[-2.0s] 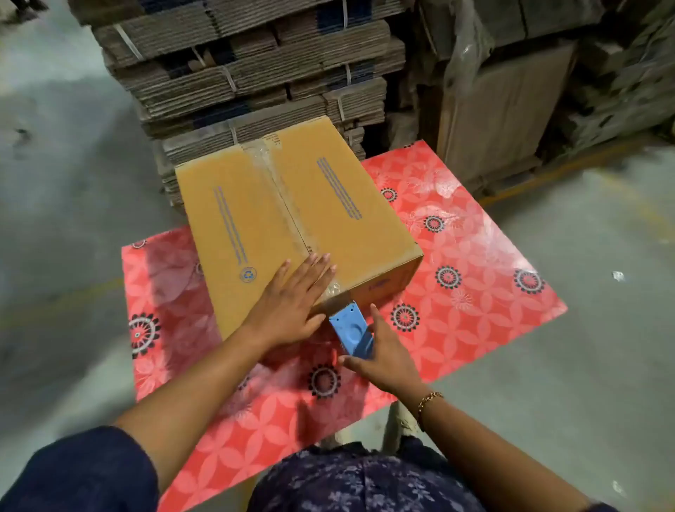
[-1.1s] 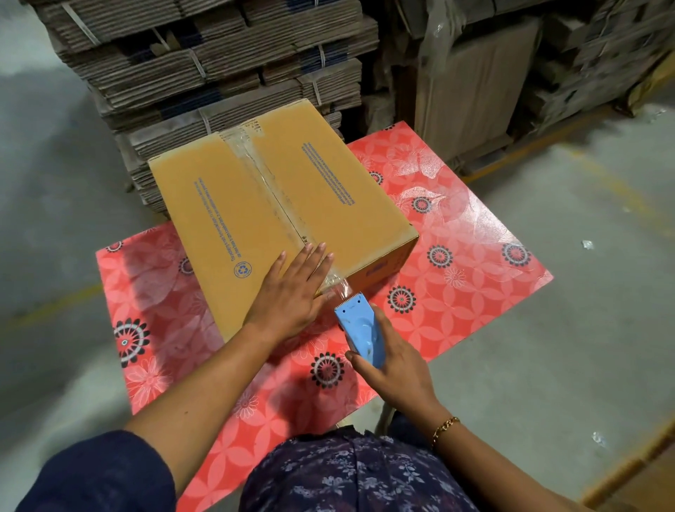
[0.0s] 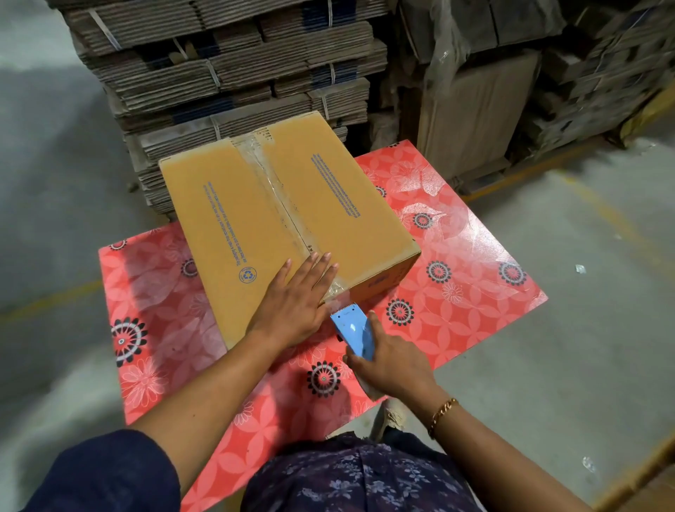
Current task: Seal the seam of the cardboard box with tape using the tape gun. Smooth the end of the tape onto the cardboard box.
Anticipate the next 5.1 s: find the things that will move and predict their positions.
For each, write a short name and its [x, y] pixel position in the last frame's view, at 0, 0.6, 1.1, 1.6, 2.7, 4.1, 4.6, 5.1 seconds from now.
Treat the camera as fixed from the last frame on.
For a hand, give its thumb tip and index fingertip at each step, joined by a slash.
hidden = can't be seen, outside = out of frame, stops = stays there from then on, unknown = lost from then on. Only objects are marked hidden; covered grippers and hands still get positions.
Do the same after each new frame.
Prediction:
blue tape gun with clear tape roll: [356, 338] [349, 356] [368, 357] stops
left hand: [333, 299]/[331, 263] [329, 300]/[330, 262] [330, 299]/[330, 261] [328, 301]/[331, 261] [317, 319]/[321, 309] [338, 311]/[317, 263] [335, 297]/[315, 267] [322, 314]/[315, 267]
right hand: [347, 348]/[370, 312] [374, 369]/[346, 343] [359, 298]/[359, 308] [352, 297]/[352, 307] [348, 298]/[354, 310] [336, 297]/[338, 250] [349, 295]/[339, 251] [341, 292]/[335, 247]

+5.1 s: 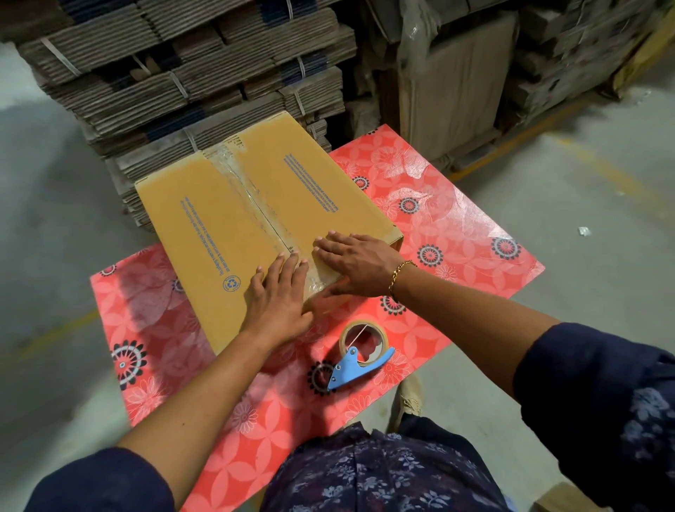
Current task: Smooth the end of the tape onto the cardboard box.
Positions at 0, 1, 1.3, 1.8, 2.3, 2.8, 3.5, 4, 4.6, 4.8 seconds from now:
blue tape gun with clear tape roll: [361, 355] [356, 354] [361, 355] [369, 250] [382, 162] [386, 135] [377, 143] [379, 147] [365, 160] [354, 158]
left hand: [312, 314]/[300, 268] [310, 342]/[305, 322] [305, 354]/[307, 348] [351, 252]/[401, 260] [355, 180]/[393, 173] [363, 157]/[398, 153] [364, 158]/[365, 175] [365, 161]/[362, 172] [354, 176]/[354, 178] [347, 167]/[345, 173]
right hand: [327, 290]/[316, 246] [361, 342]/[395, 352] [369, 351]/[385, 340] [372, 227]/[357, 213] [432, 218]/[428, 227] [404, 192]/[415, 210] [403, 185]/[416, 188] [403, 195]/[419, 190] [406, 196]/[411, 198] [401, 200]/[406, 204]

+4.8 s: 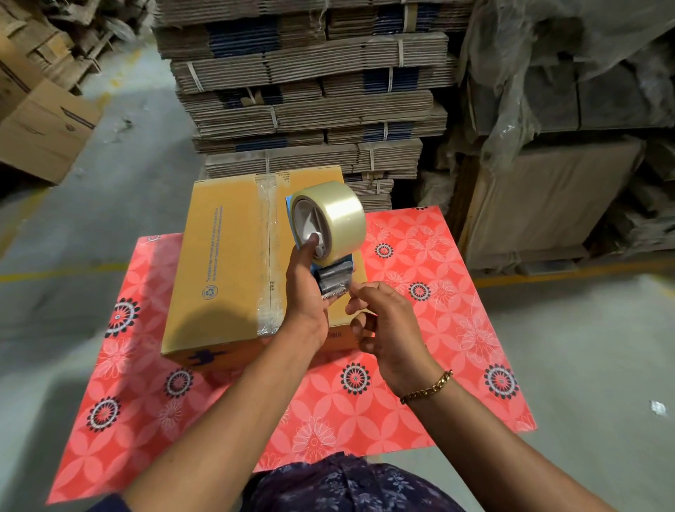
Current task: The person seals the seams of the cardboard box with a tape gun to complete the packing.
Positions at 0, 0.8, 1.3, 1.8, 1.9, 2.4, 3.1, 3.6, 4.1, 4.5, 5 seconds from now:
blue tape gun with clear tape roll: [327, 235] [323, 245] [328, 266] [334, 284] [340, 285] [333, 288] stops
left hand: [319, 241]/[330, 243] [317, 249]/[344, 257] [324, 269]/[352, 279] [317, 281]/[323, 274] [316, 287]/[320, 277] [325, 356]/[329, 334] [337, 345]/[333, 344] [338, 348]/[334, 345] [338, 343]/[333, 341] stops
right hand: [352, 290]/[353, 296] [340, 296]/[343, 312] [347, 326]/[354, 347] [346, 335]/[355, 351] [345, 337]/[356, 352] [346, 340]/[352, 354] [359, 351]/[357, 336] [358, 343]/[356, 339] [360, 338]/[358, 342] [353, 337]/[356, 342] [346, 337]/[357, 341]

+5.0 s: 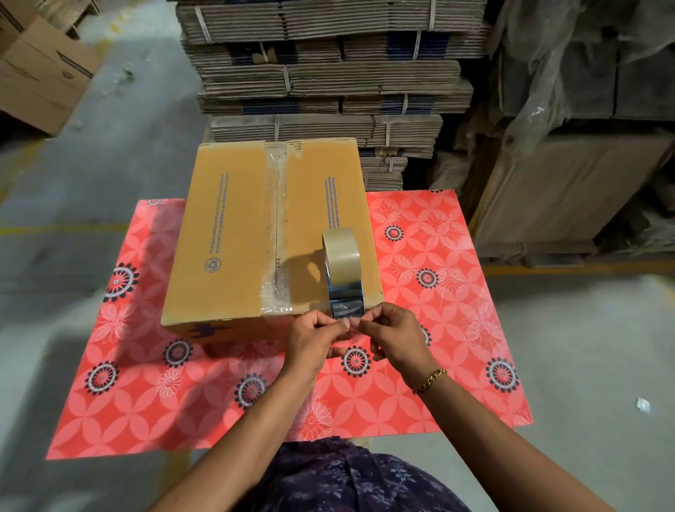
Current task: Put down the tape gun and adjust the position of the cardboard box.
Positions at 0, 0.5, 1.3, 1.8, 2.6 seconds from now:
blue tape gun with clear tape roll: [343, 270] [343, 270] [406, 268] [431, 297] [408, 285]
left hand: [346, 324]/[338, 327] [338, 329]/[325, 319] [402, 269]/[416, 269] [429, 289]/[436, 295] [194, 270]/[188, 269]
right hand: [353, 323]/[364, 327] [371, 322]/[370, 311] [398, 287]/[413, 258] [438, 316]/[430, 296] [337, 264]/[353, 259]

